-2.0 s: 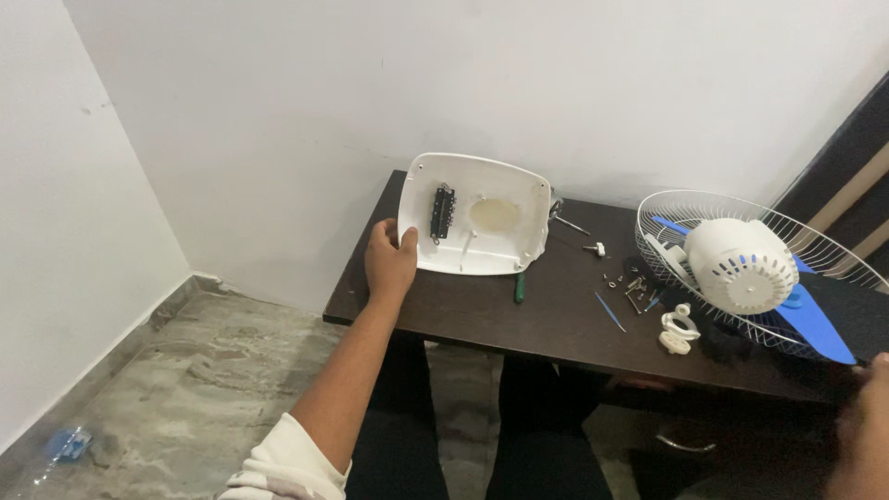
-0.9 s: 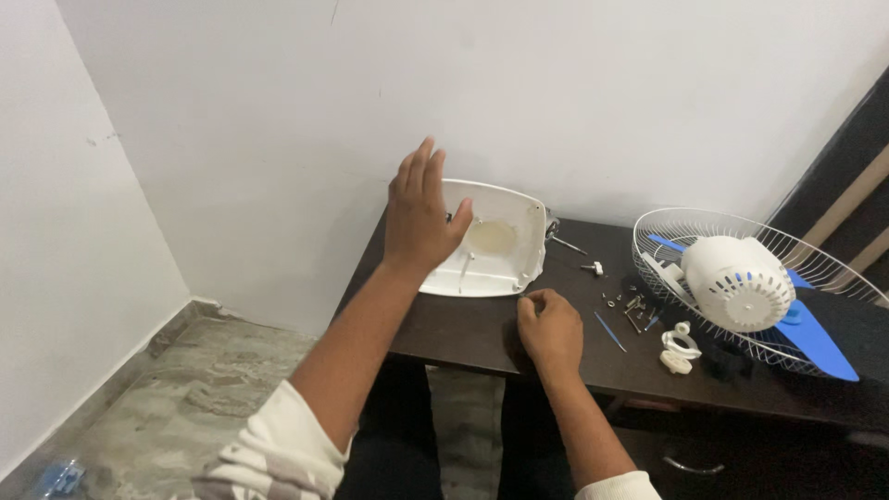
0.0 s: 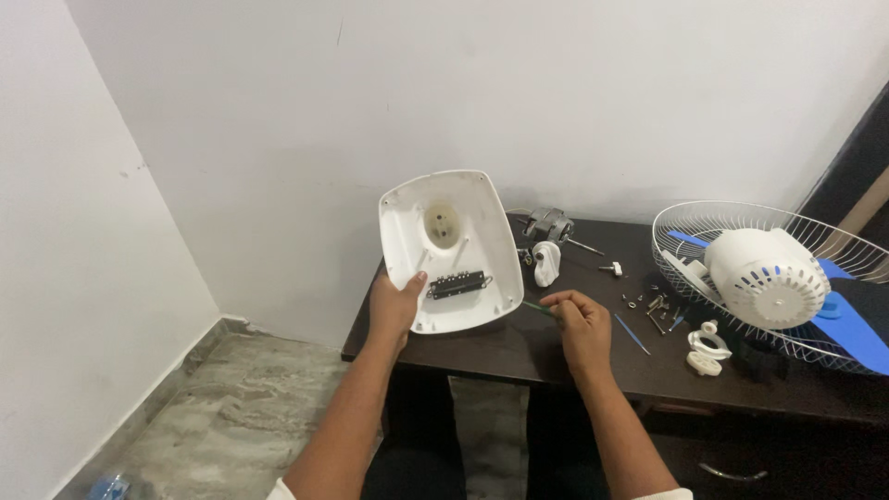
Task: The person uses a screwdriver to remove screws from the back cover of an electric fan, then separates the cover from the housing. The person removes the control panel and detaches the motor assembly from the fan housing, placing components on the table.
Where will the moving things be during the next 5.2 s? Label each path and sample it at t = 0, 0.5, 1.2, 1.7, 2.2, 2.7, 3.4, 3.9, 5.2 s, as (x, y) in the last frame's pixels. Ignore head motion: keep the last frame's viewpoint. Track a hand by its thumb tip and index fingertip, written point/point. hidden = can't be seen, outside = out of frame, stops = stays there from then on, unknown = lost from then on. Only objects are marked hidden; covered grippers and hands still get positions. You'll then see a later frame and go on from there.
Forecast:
white plastic fan base housing: (450, 251) (474, 251) (486, 243) (467, 234) (482, 233) (479, 231) (478, 232) (481, 231) (483, 225)
green-handled screwdriver: (543, 310) (528, 318) (499, 309) (493, 291) stops
black switch panel with blue buttons: (457, 285) (481, 284) (486, 281) (474, 268) stops
left hand: (424, 277)/(417, 275) (445, 283)/(450, 274) (474, 290)/(463, 285) (462, 282)/(446, 279) (462, 280)/(451, 272) stops
right hand: (557, 306)/(541, 304) (543, 305)/(531, 302) (502, 302)/(504, 302) (483, 287)/(492, 280) (486, 289)/(491, 290) (490, 288)/(495, 289) (481, 292)/(491, 291) (480, 300)/(486, 289) (487, 290)/(492, 292)

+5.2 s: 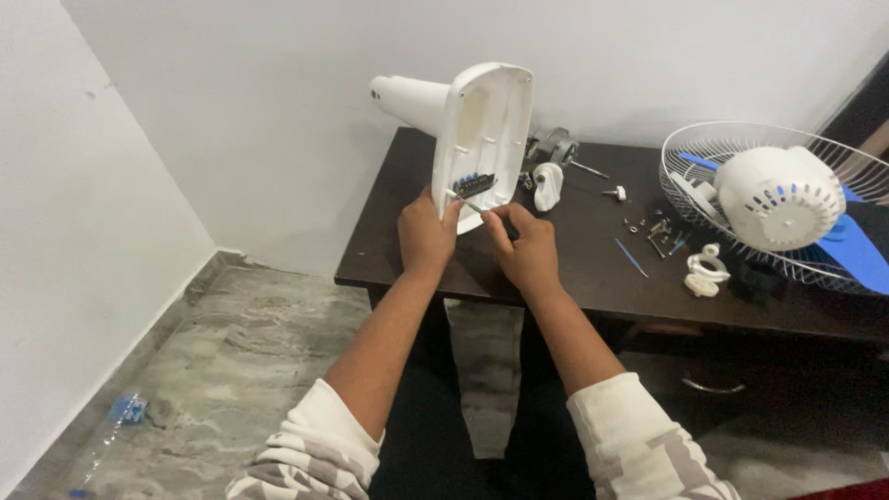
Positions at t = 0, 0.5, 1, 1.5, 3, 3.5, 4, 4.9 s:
white plastic fan base housing: (482, 143) (480, 153) (483, 146) (478, 146) (474, 153) (479, 157) stops
green-handled screwdriver: (490, 217) (489, 222) (489, 215) (491, 218) (486, 228) (488, 231) (489, 228) (495, 235)

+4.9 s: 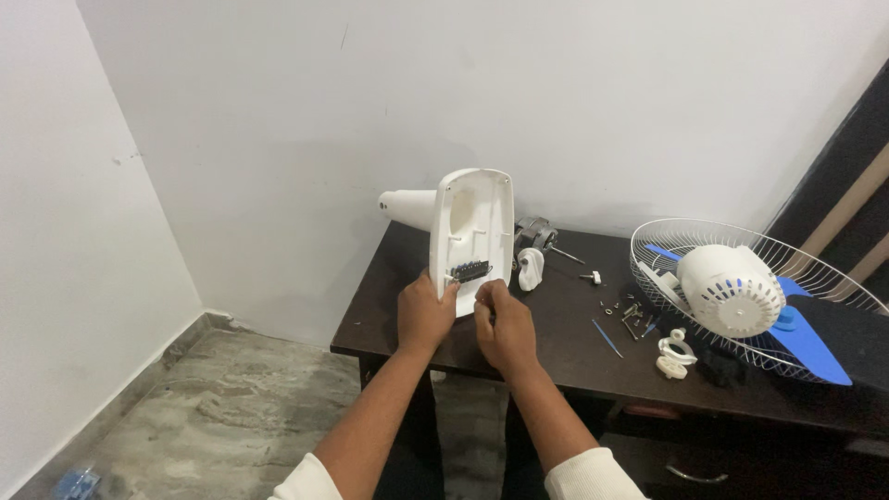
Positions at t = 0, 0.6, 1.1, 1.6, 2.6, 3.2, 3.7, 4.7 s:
white plastic fan base housing: (471, 239) (497, 239) stops

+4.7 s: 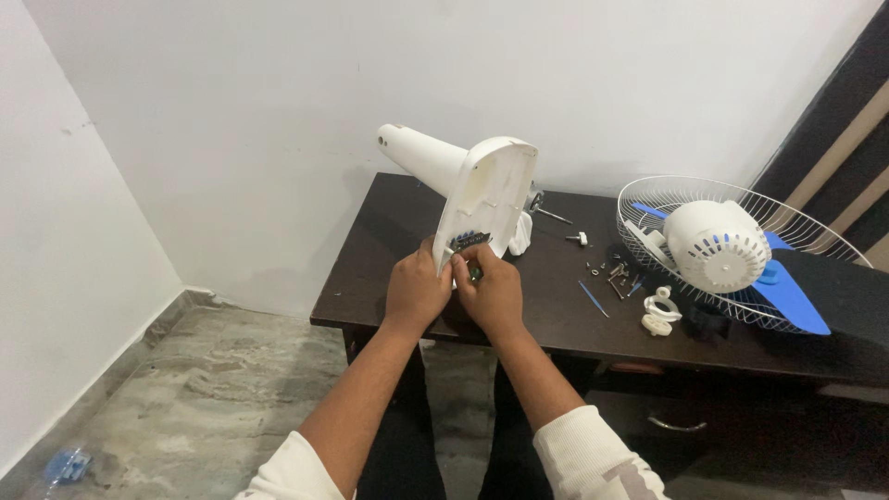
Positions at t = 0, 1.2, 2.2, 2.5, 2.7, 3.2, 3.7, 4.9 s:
white plastic fan base housing: (485, 201) (471, 206) (462, 203) (462, 203) (464, 207) (469, 211) (460, 215) (453, 216)
green-handled screwdriver: (472, 269) (609, 228) (539, 233) (506, 249) (483, 260) (476, 261) (493, 259) (571, 260)
black switch panel with blue buttons: (469, 240) (462, 243) (455, 237) (455, 235) (457, 240) (456, 247) (479, 240) (573, 246)
left hand: (453, 259)/(440, 241) (451, 258)/(434, 242) (446, 255)/(428, 244) (446, 256)/(428, 248) (448, 259)/(429, 248) (444, 262)/(434, 251) (438, 263)/(429, 254) (429, 256)/(422, 251)
right hand: (453, 256)/(464, 257) (595, 232)/(595, 228) (564, 208)/(536, 205) (490, 251)/(494, 232) (465, 264)/(478, 218) (463, 263)/(466, 234) (476, 253)/(492, 235) (556, 259)/(569, 262)

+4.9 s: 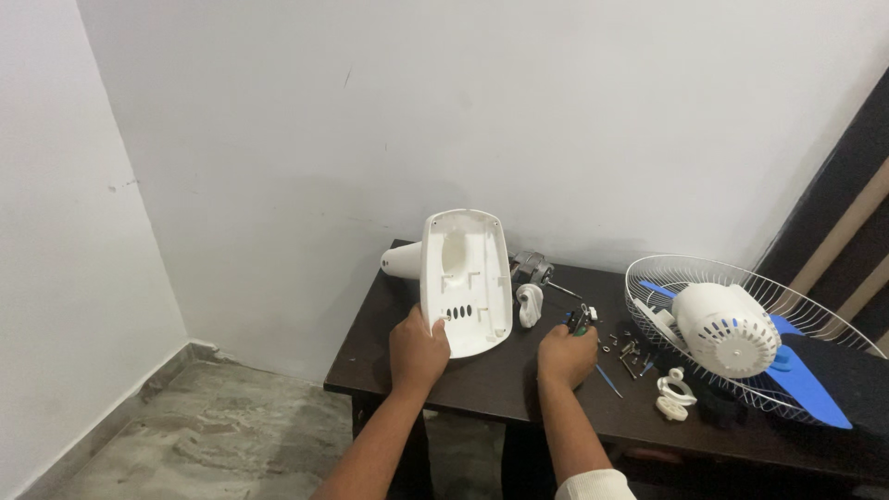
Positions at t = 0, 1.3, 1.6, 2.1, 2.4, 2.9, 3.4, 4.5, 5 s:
white plastic fan base housing: (465, 282) (423, 263) (424, 263) (430, 266) (429, 267) (437, 273) (445, 268) (466, 251) (466, 251)
green-handled screwdriver: (578, 329) (537, 297) (550, 301) (557, 296) (561, 296) (576, 317) (602, 349) (664, 373) (679, 375)
fan motor assembly with white bracket and wires: (531, 271) (529, 275) (531, 277) (536, 270) (537, 272) (547, 285) (563, 298) (563, 302) (574, 315)
left hand: (441, 320)/(434, 314) (403, 305)/(399, 293) (403, 306)/(400, 296) (407, 306)/(405, 297) (405, 308)/(401, 298) (408, 309)/(407, 299) (420, 305)/(413, 300) (491, 310)/(491, 298) (482, 378)/(524, 415)
right hand: (563, 327)/(576, 332) (523, 298)/(549, 295) (539, 296)/(558, 300) (543, 291)/(558, 289) (548, 290)/(560, 287) (559, 309)/(568, 300) (583, 344)/(592, 327) (659, 383)/(638, 339) (684, 394)/(640, 358)

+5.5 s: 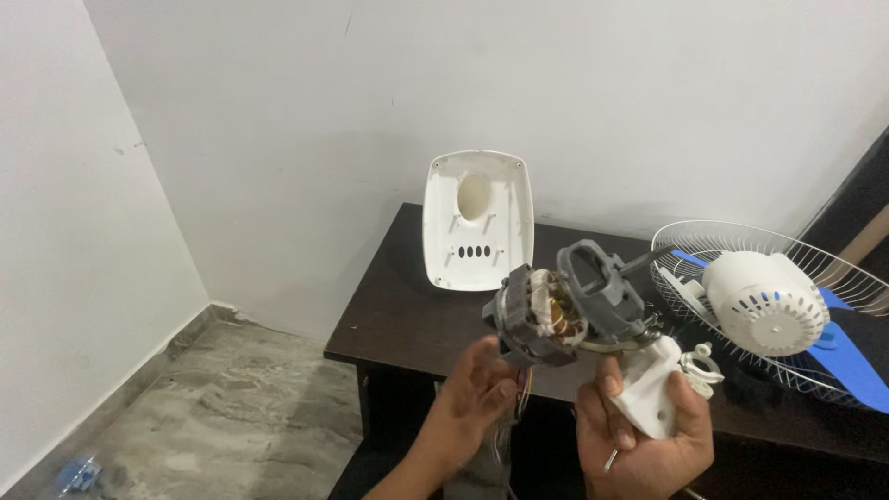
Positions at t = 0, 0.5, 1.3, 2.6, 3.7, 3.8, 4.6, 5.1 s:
green-handled screwdriver: (614, 457) (573, 481) (552, 298) (559, 305) stops
fan motor assembly with white bracket and wires: (567, 306) (492, 343) (456, 295) (467, 288) stops
left hand: (509, 385)/(492, 347) (486, 382)/(487, 340) (457, 311)/(468, 299) (459, 285)/(471, 280) (476, 293)/(470, 280) (478, 293)/(471, 282) (475, 293)/(471, 283) (462, 282)/(466, 279)
right hand: (686, 378)/(645, 352) (593, 379)/(557, 369) (548, 304)/(552, 286) (489, 300)/(497, 273) (500, 295)/(499, 264) (501, 295)/(494, 275) (508, 291)/(498, 293) (493, 304)/(501, 271)

